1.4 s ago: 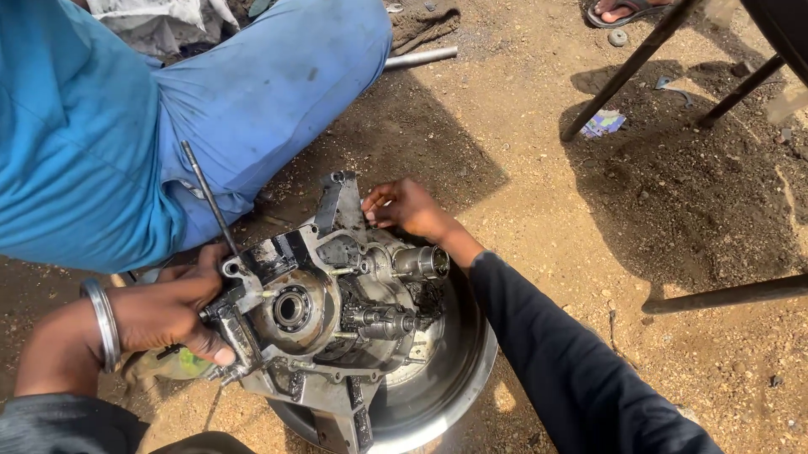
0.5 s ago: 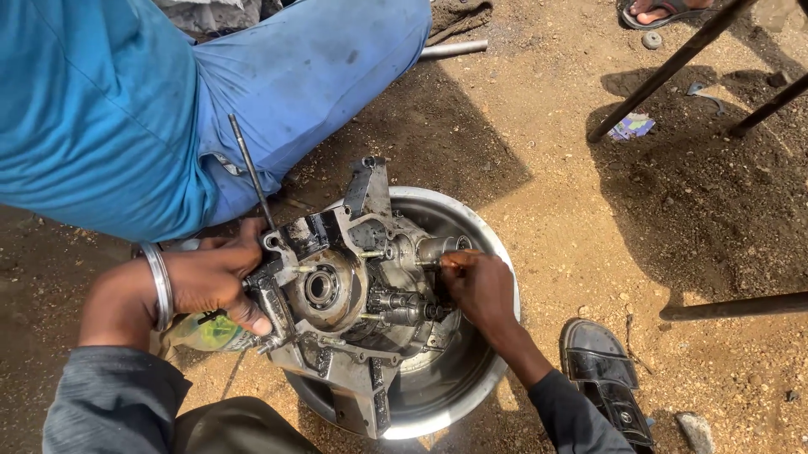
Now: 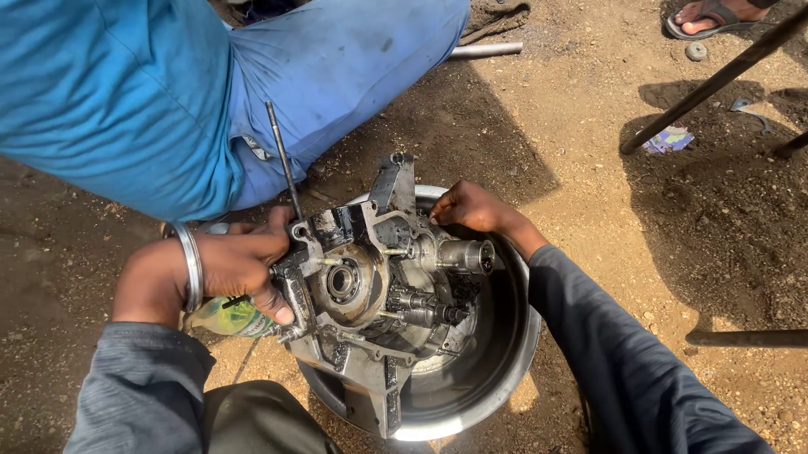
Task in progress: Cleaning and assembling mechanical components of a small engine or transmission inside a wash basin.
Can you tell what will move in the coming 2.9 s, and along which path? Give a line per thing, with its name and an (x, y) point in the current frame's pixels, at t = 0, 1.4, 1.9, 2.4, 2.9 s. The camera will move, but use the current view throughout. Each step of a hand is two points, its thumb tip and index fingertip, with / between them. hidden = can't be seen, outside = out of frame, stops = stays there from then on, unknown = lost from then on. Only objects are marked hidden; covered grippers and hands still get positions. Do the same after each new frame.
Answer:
left hand: (291, 314)/(289, 255) (453, 244)/(442, 217) (449, 245)/(437, 216) (442, 244)/(430, 215) (434, 240)/(430, 213)
right hand: (432, 222)/(429, 220) (439, 290)/(443, 288) (454, 295)/(458, 292) (453, 299)/(459, 303) (462, 300)/(474, 302)

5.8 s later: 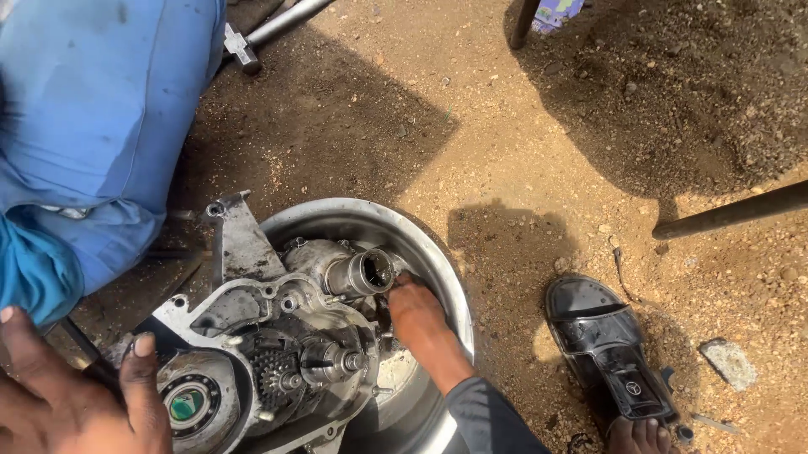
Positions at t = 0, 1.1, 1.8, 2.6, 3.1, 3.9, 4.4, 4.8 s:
metal engine crankcase with shafts: hidden (204, 442) (217, 443) outside (195, 442) outside (159, 452) (175, 435)
dark steel wool scrubber: (389, 293) (411, 311) (412, 320) (402, 357) (309, 271) (134, 373) (141, 350) (195, 375)
right hand: (402, 307)/(397, 296) (417, 360)/(412, 342) (425, 364)/(425, 349) (409, 368)/(421, 351) (339, 295)/(321, 266) (169, 375)/(131, 334) (169, 368)/(147, 329) (216, 369)/(178, 338)

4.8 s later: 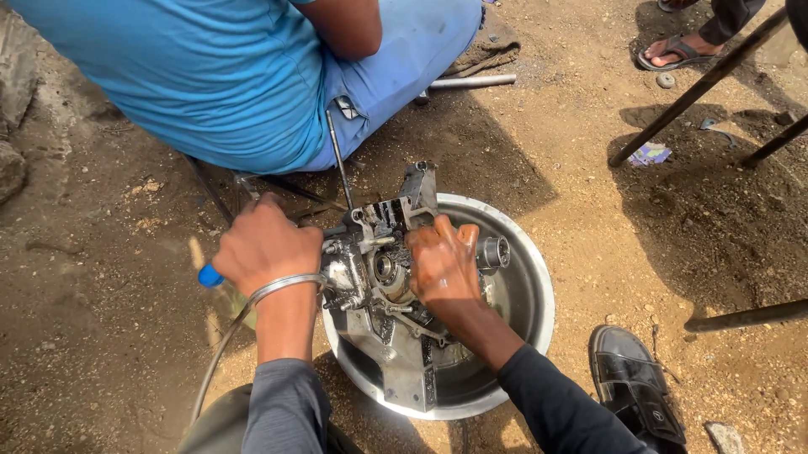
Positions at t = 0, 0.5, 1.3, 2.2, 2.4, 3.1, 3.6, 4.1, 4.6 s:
metal engine crankcase with shafts: (399, 280) (402, 285) (399, 296) (383, 291) (385, 288) (396, 292) (409, 294) (400, 290) (397, 286)
dark steel wool scrubber: (405, 256) (387, 205) (410, 209) (387, 227) (405, 266) (417, 258) (573, 252) (480, 331) (441, 334)
left hand: (298, 233)/(280, 220) (300, 238)/(282, 222) (299, 206)/(270, 214) (293, 191)/(267, 218) (294, 190)/(269, 214) (303, 193)/(279, 221) (302, 190)/(278, 221) (283, 187)/(260, 219) (289, 189)/(265, 217)
right hand: (422, 258)/(410, 227) (405, 214)/(394, 187) (429, 228)/(421, 205) (413, 239)/(407, 231) (434, 281)/(422, 261) (423, 277)/(416, 240) (545, 284)/(555, 237) (491, 336)/(471, 304) (402, 367)/(379, 331)

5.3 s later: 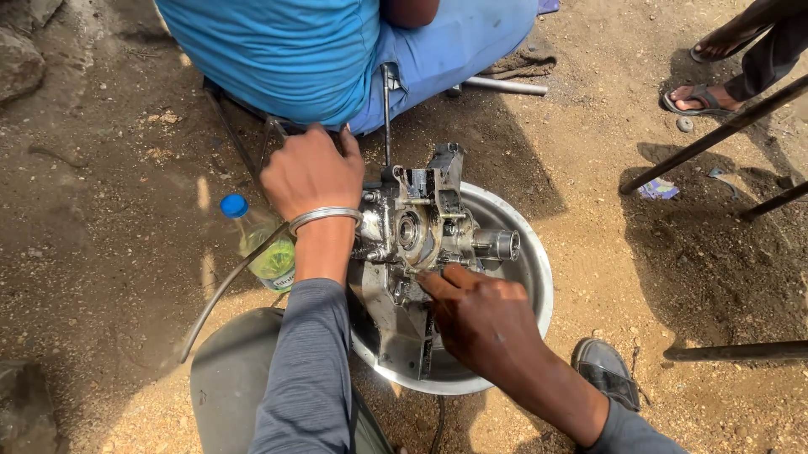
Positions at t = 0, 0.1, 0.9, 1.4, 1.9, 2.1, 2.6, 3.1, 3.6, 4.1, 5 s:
metal engine crankcase with shafts: (417, 245) (417, 244) (417, 247) (416, 245) (423, 245) (424, 246) (436, 253) (430, 246) (420, 244) (409, 255) (424, 245)
dark steel wool scrubber: (414, 293) (411, 306) (408, 295) (407, 306) (409, 304) (409, 315) (425, 304) (412, 298) (405, 310) (435, 302) (423, 297)
right hand: (440, 300)/(433, 288) (426, 303)/(413, 287) (423, 308)/(410, 287) (424, 317)/(415, 304) (422, 310)/(409, 286) (422, 317)/(413, 293) (428, 333)/(416, 301) (404, 337)/(403, 294) (404, 325)/(397, 281) (419, 317)/(418, 287) (447, 328)/(425, 310)

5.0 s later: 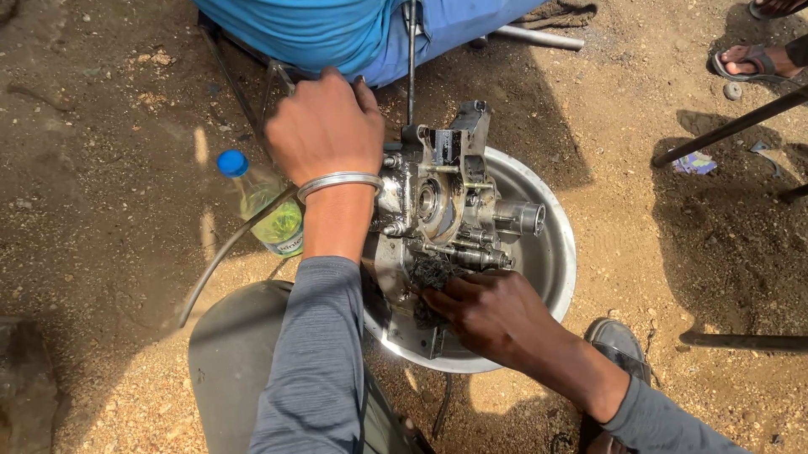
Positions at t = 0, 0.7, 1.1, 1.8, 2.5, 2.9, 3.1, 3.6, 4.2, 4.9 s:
metal engine crankcase with shafts: (437, 219) (446, 230) stops
dark steel wool scrubber: (431, 274) (688, 197) (558, 280) (486, 278) (459, 334) (467, 296) (477, 282) (514, 275) (480, 291) (518, 288)
left hand: (361, 83)/(330, 114) (370, 92)/(335, 110) (363, 97)/(332, 112) (354, 94)/(322, 94) (355, 90)/(318, 107) (354, 94)/(319, 112) (352, 90)/(317, 115) (354, 97)/(318, 107) (360, 96)/(324, 107) (356, 91)/(329, 93)
right hand: (454, 307)/(432, 287) (668, 229)/(695, 173) (560, 285)/(549, 267) (492, 279)/(484, 268) (467, 347)/(471, 348) (487, 298)/(481, 287) (482, 304)/(482, 300) (518, 299)/(493, 281) (477, 302)/(490, 300) (523, 275)/(521, 280)

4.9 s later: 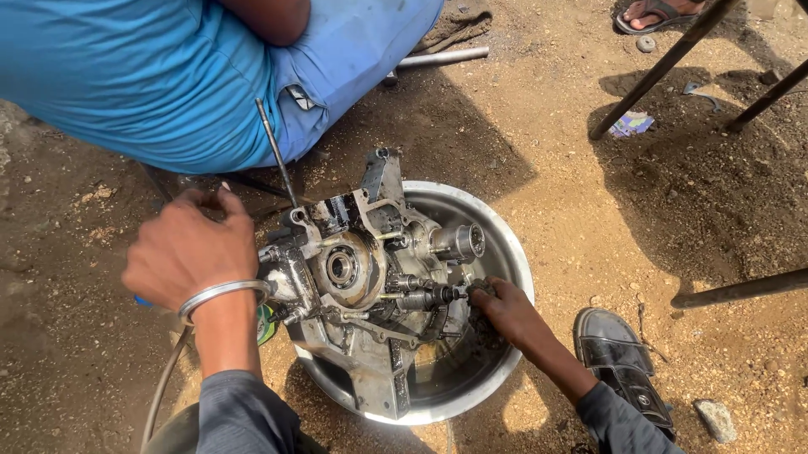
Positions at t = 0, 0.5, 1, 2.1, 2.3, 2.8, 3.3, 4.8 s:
metal engine crankcase with shafts: (369, 280) (360, 280) (353, 283) (363, 289) (364, 284) (367, 280) (366, 286) (388, 299)
dark steel wool scrubber: (481, 300) (443, 362) (413, 271) (467, 329) (484, 309) (465, 291) (445, 345) (474, 331)
left hand: (221, 193)/(199, 203) (221, 193)/(198, 199) (212, 193)/(198, 204) (224, 204)/(202, 220) (222, 198)/(197, 213) (222, 198)/(199, 203) (227, 199)/(203, 214) (89, 232)/(231, 215)
right hand: (479, 286)/(484, 289) (438, 376)/(459, 379) (404, 255)/(416, 260) (461, 347)/(480, 346) (479, 332)/(486, 318) (470, 288)/(463, 266) (451, 360)/(436, 341) (484, 356)/(476, 350)

